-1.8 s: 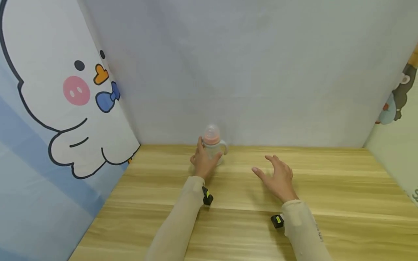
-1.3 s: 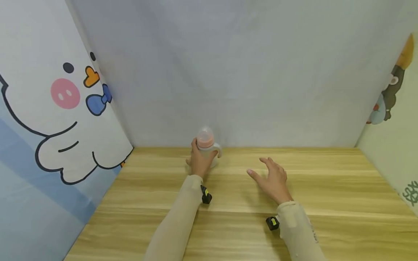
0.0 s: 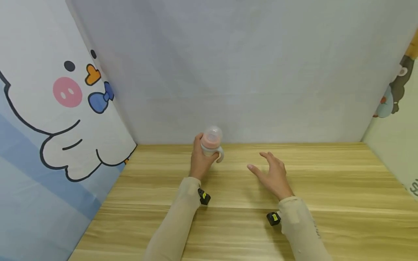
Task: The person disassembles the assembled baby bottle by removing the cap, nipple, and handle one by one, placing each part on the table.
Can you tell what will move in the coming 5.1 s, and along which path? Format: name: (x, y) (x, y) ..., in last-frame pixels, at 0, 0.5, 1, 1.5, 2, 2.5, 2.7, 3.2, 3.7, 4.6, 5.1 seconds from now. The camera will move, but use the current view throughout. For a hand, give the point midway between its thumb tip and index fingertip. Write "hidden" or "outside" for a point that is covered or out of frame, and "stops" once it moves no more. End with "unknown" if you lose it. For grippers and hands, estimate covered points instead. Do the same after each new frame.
clear baby bottle body: (209, 154) (217, 155) (222, 160) (224, 164) (226, 166) (227, 167) (227, 169) (226, 169) (225, 170) (221, 169) (221, 169)
clear dome cap: (213, 134) (224, 137) (233, 142) (237, 148) (240, 150) (243, 151) (245, 151) (243, 151) (250, 146) (264, 147) (274, 151)
pink nipple ring with straw: (211, 141) (221, 143) (228, 148) (231, 152) (233, 153) (235, 154) (236, 157) (235, 157) (234, 158) (229, 158) (229, 157)
white bottle handle ring: (210, 149) (219, 151) (225, 156) (226, 160) (227, 162) (229, 162) (229, 165) (228, 165) (227, 165) (224, 165) (223, 165)
left hand: (210, 143) (219, 145) (224, 149) (227, 153) (229, 155) (231, 155) (230, 158) (230, 158) (228, 159) (225, 159) (224, 158)
right hand: (249, 157) (242, 150) (235, 146) (232, 145) (234, 144) (238, 144) (245, 144) (245, 144) (251, 139) (259, 138) (269, 145)

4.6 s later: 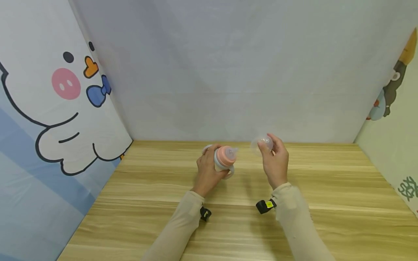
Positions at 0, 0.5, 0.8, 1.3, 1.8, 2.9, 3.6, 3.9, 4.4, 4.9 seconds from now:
clear dome cap: (262, 145) (271, 149) (277, 156) (282, 165) (286, 169) stops
right hand: (257, 137) (266, 144) (270, 151) (276, 159) (280, 163) (284, 161) (268, 142) (253, 141) (228, 149) (221, 152)

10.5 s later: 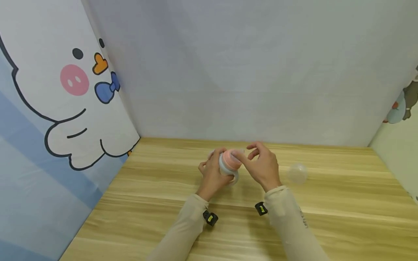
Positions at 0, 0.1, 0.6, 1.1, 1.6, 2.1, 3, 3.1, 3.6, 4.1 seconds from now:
pink nipple ring with straw: (233, 159) (233, 159) (234, 158) (237, 158) (238, 158) (242, 156) (255, 144) (258, 143) (268, 140) (269, 140)
right hand: (236, 149) (234, 151) (230, 158) (236, 147) (229, 157) (233, 153) (243, 142) (245, 140) (254, 137) (255, 136)

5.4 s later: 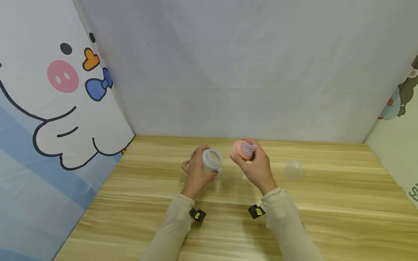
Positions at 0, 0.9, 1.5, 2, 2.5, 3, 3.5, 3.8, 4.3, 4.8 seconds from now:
pink nipple ring with straw: (244, 150) (254, 159) (269, 171) (271, 172) (273, 174) stops
white bottle handle ring: (212, 159) (213, 158) (215, 157) (215, 156) (213, 156) (216, 156) (218, 158) (220, 158) (221, 158) (224, 155)
left hand: (211, 158) (211, 157) (214, 156) (215, 156) (212, 156) (215, 156) (217, 156) (219, 158) (220, 156) (218, 153)
right hand: (233, 147) (243, 155) (260, 166) (263, 169) (259, 157) (224, 152) (212, 156) (212, 155) (213, 154) (216, 152)

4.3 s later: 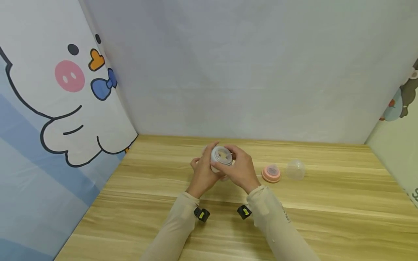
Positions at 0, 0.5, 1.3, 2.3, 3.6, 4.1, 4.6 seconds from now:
clear baby bottle body: (218, 162) (218, 164) (215, 159) (217, 159) (214, 159) (214, 159) (212, 154)
white bottle handle ring: (221, 157) (225, 154) (241, 148) (243, 160) (242, 165) stops
left hand: (220, 155) (219, 153) (216, 156) (217, 156) (215, 156) (215, 156) (213, 151)
right hand: (214, 153) (217, 151) (233, 146) (237, 157) (239, 160) stops

